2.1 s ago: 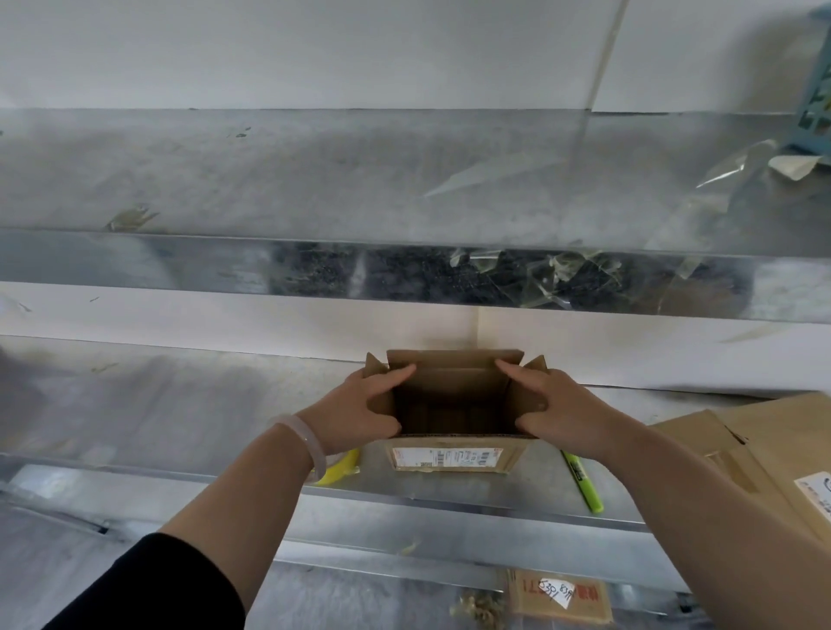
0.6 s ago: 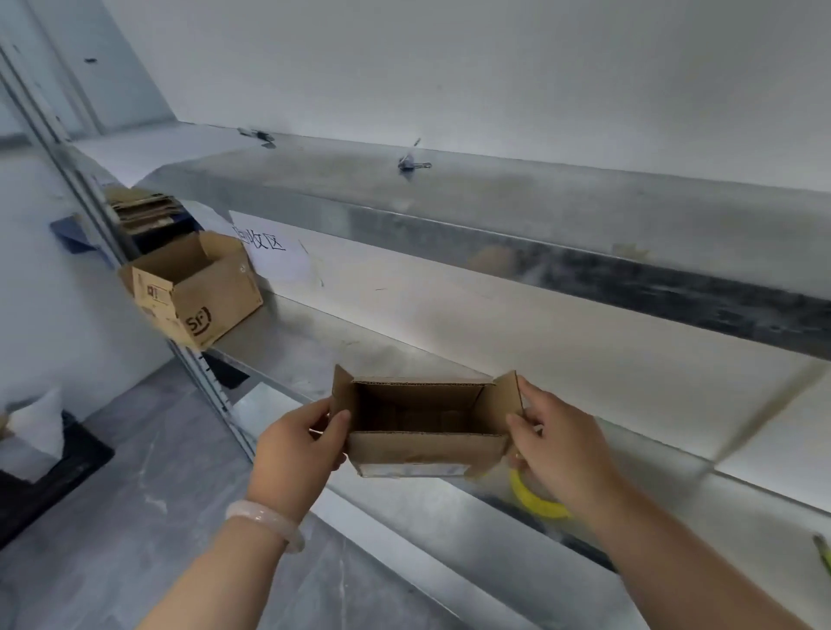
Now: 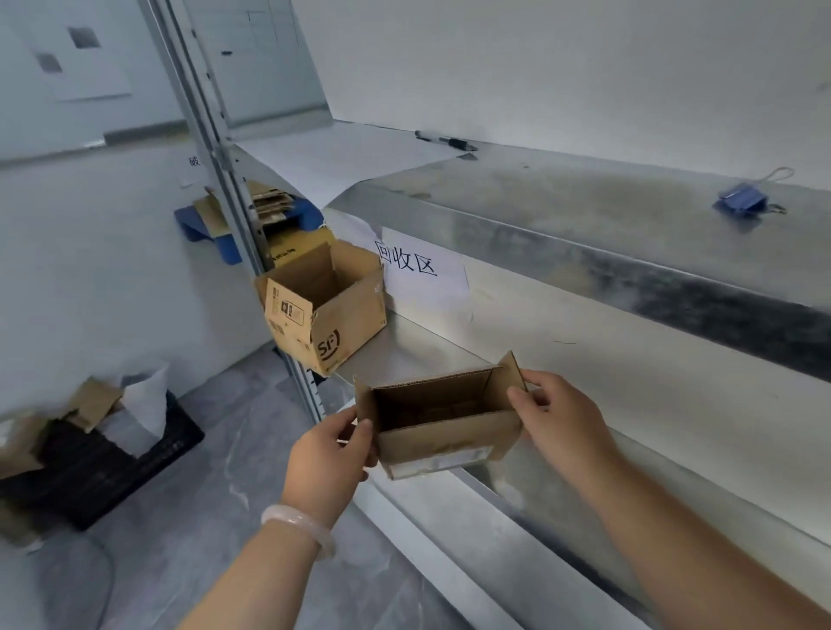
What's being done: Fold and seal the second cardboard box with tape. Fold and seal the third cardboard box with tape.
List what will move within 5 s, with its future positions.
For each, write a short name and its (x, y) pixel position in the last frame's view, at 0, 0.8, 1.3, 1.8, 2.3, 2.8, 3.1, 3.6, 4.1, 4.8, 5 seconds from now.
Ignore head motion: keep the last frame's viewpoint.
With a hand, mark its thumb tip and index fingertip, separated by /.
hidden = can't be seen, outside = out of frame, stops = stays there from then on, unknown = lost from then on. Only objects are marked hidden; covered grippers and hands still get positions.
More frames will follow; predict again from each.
small narrow cardboard box: (441, 420) (359, 325) (321, 301) (327, 295) hidden hidden hidden hidden hidden hidden hidden
left hand: (362, 422)/(379, 416) (329, 362)/(311, 331) (282, 322)/(298, 298) (391, 330)/(413, 305) outside unknown
right hand: (512, 384)/(515, 370) (389, 356)/(446, 338) (367, 326)/(386, 325) (408, 362)/(459, 336) outside unknown

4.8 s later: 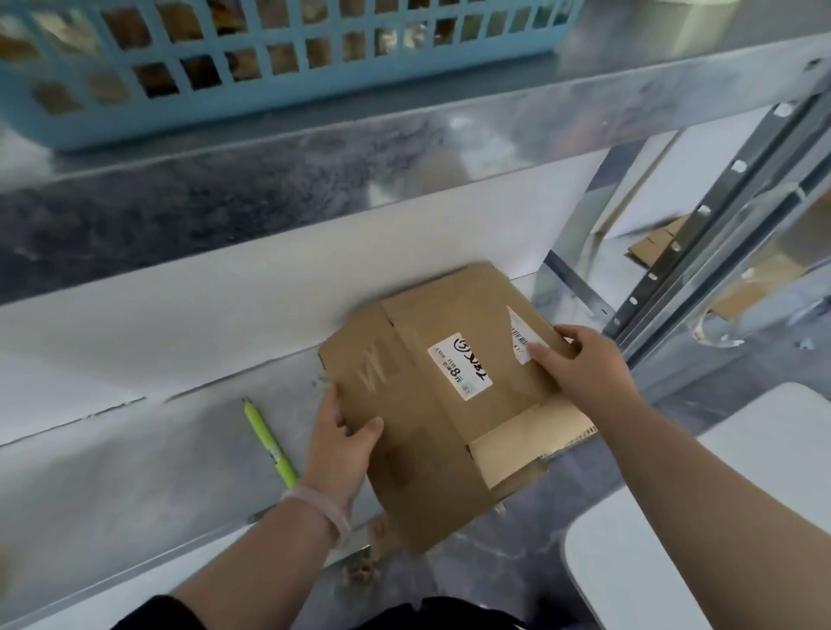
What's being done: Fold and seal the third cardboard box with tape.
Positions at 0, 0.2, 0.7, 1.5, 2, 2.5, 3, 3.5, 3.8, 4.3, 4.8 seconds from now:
cardboard box with triangular label: (454, 396) (437, 379) (255, 430) outside outside outside outside (39, 493) (77, 492) (53, 492) (55, 488)
left hand: (380, 416)/(341, 377) (345, 395)/(294, 344) (108, 456)/(60, 413) outside outside outside outside outside outside outside/(8, 446) outside/(17, 438)
right hand: (529, 342)/(552, 325) (527, 337)/(548, 326) (362, 443)/(378, 405) outside outside/(34, 325) outside (29, 454)/(71, 374) (67, 442)/(93, 372) (106, 465)/(133, 391) (18, 504)/(95, 394) (1, 522)/(93, 405)

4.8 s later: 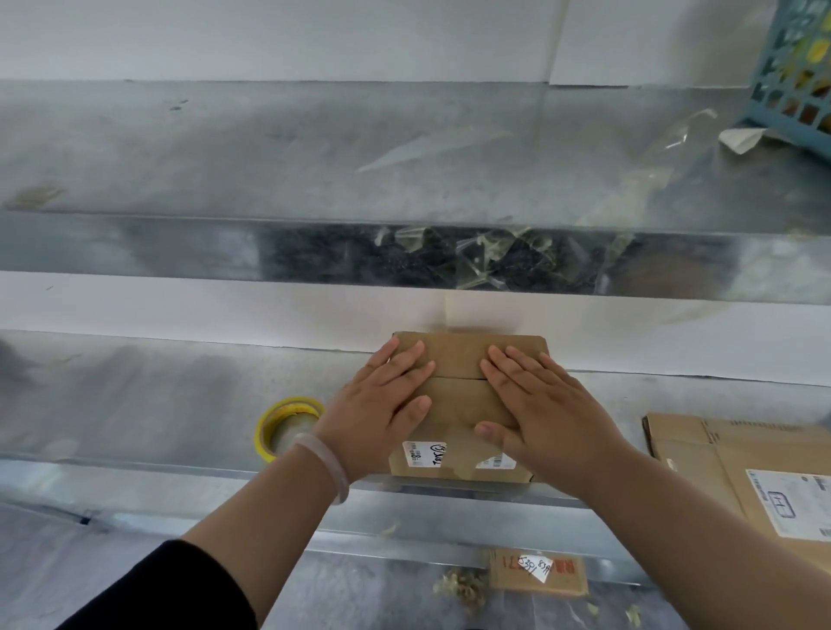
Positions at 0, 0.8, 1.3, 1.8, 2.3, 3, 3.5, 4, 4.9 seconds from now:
cardboard box with triangular label: (465, 405) (459, 406) (452, 417) (466, 422) stops
yellow tape roll: (290, 430) (360, 346) (469, 351) (514, 361) (523, 358) (522, 353) (515, 347) (463, 342) (496, 343)
left hand: (431, 397)/(433, 357) (344, 358)/(362, 346) (468, 312)/(483, 311) (535, 339)/(521, 352) (563, 342)/(531, 337) (566, 335)/(540, 329) (506, 321)/(500, 333) (484, 309)/(481, 322) (533, 349)/(497, 345)
right hand: (478, 418)/(481, 353) (488, 425)/(478, 347) (490, 422)/(504, 344) (545, 344)/(544, 372) (619, 316)/(614, 340) (578, 346)/(599, 337) (559, 342)/(574, 338) (561, 349)/(574, 343) (617, 372)/(640, 363)

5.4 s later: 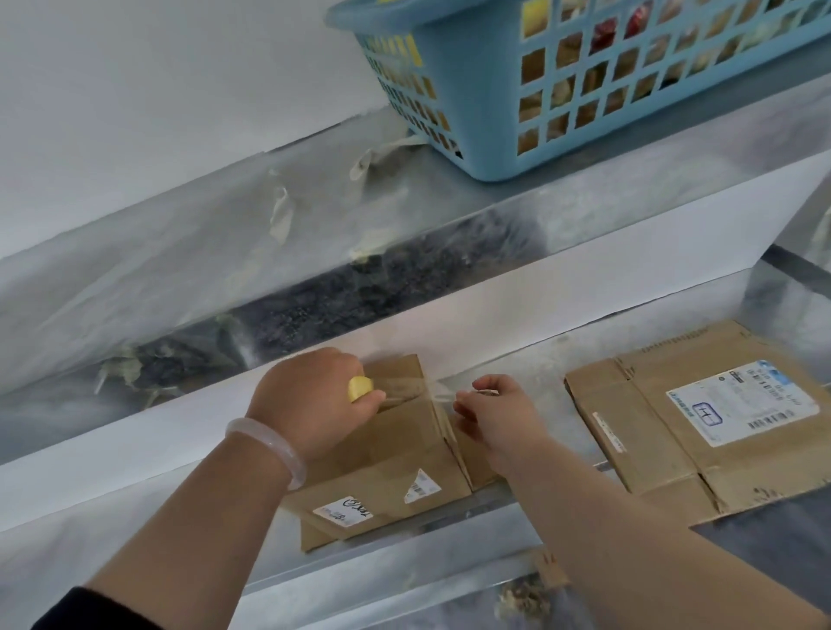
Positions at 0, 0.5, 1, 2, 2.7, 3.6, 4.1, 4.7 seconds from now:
cardboard box with triangular label: (390, 457) (390, 457) (390, 457) (373, 465) (364, 463) (357, 457) (355, 457) (350, 457)
yellow tape roll: (357, 388) (357, 392) (359, 391) (356, 390) (303, 410) (208, 462) (232, 475) (259, 485)
left hand: (386, 381)/(363, 384) (385, 383)/(362, 388) (385, 383)/(360, 389) (383, 383)/(353, 391) (310, 400)/(320, 379) (232, 448)/(255, 407) (235, 452)/(245, 442) (272, 450)/(271, 448)
right hand: (458, 400)/(471, 388) (439, 405)/(465, 403) (461, 431)/(453, 422) (367, 448)/(379, 345) (369, 448)/(372, 374) (364, 450)/(364, 370) (364, 450)/(364, 376) (341, 440)/(356, 385)

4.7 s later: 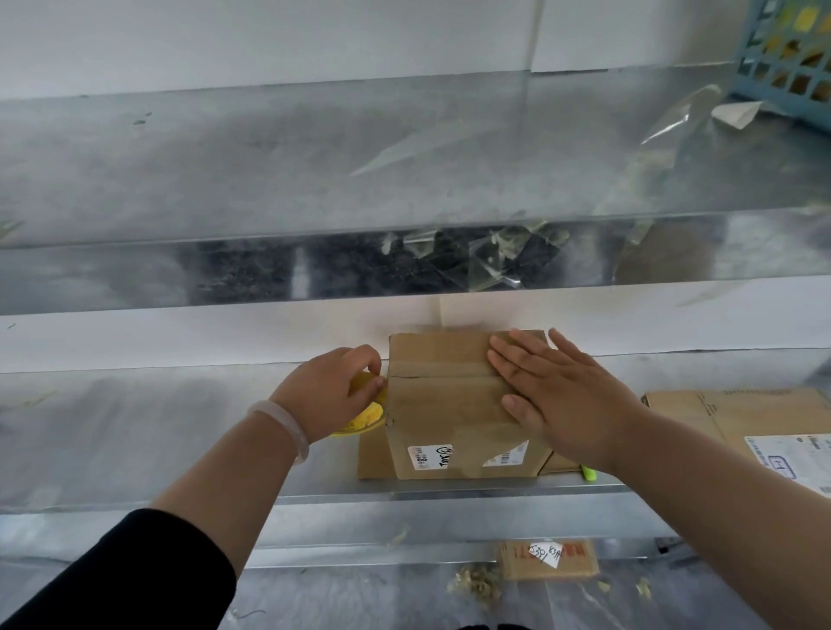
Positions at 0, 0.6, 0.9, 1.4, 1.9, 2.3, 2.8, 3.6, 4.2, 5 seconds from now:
cardboard box with triangular label: (465, 407) (467, 405) (468, 406) (464, 406) (465, 406) (467, 407) (468, 406) (482, 394) stops
yellow tape roll: (358, 405) (369, 401) (360, 404) (319, 401) (318, 426) (302, 416) (328, 437) (356, 441) (344, 443) (334, 436)
green utility knife: (590, 473) hidden hidden hidden hidden hidden hidden (577, 439) (596, 436) (354, 399)
left hand: (380, 376)/(376, 374) (388, 372)/(383, 370) (384, 374)/(385, 365) (347, 383)/(364, 350) (367, 403)/(370, 361) (340, 404)/(339, 379) (367, 402)/(370, 386) (378, 399)/(387, 410) (378, 397)/(383, 395) (373, 393)/(378, 399)
right hand: (508, 387)/(486, 340) (424, 413)/(417, 348) (405, 410)/(418, 347) (400, 417)/(414, 353) (402, 419)/(412, 353) (403, 418)/(413, 354) (402, 418)/(414, 356) (579, 439)/(574, 431) (618, 475)/(585, 454) (389, 462)/(370, 380)

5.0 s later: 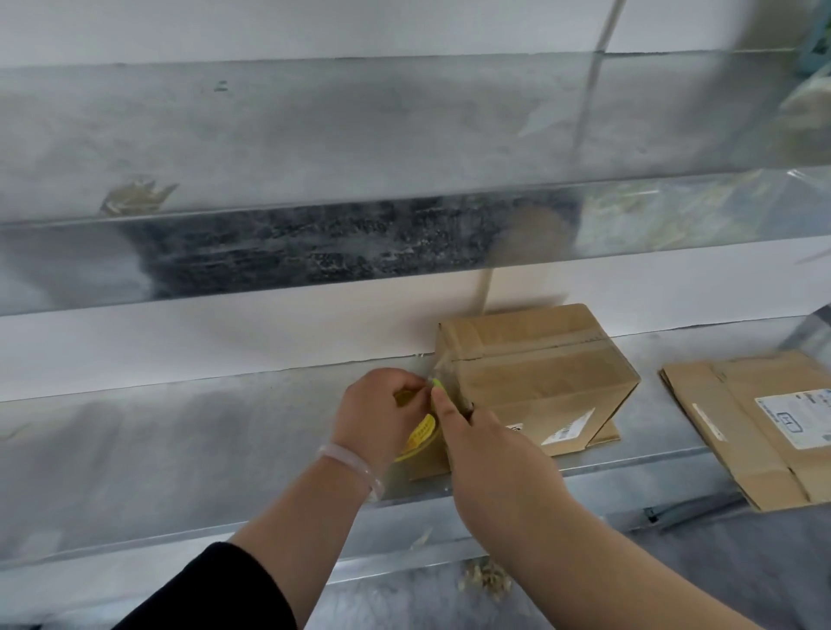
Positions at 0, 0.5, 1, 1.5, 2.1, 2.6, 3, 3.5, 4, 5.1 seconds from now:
cardboard box with triangular label: (535, 379) (535, 379) (535, 379) (535, 379) (535, 379) (556, 378) (541, 377) (534, 377) (547, 377) (540, 376)
yellow tape roll: (413, 430) (413, 431) (383, 432) (349, 414) (364, 442) (393, 447) stops
green utility knife: (439, 388) (442, 390) (467, 406) (643, 407) (616, 401) hidden hidden hidden hidden hidden
left hand: (432, 385)/(435, 391) (432, 388)/(434, 395) (390, 376)/(394, 384) (369, 387)/(361, 401) (401, 465)/(397, 475) (483, 377)/(454, 351) (501, 328)/(467, 362) (457, 342)/(472, 370) (478, 332)/(444, 305) (496, 360)/(442, 325)
right hand: (467, 452)/(435, 371) (475, 451)/(440, 372) (501, 463)/(462, 389) (650, 437)/(641, 396) (632, 411)/(605, 382) (630, 344)/(608, 320) (557, 320)/(576, 316) (584, 324)/(574, 319) (588, 319)/(587, 287) (582, 348)/(587, 302)

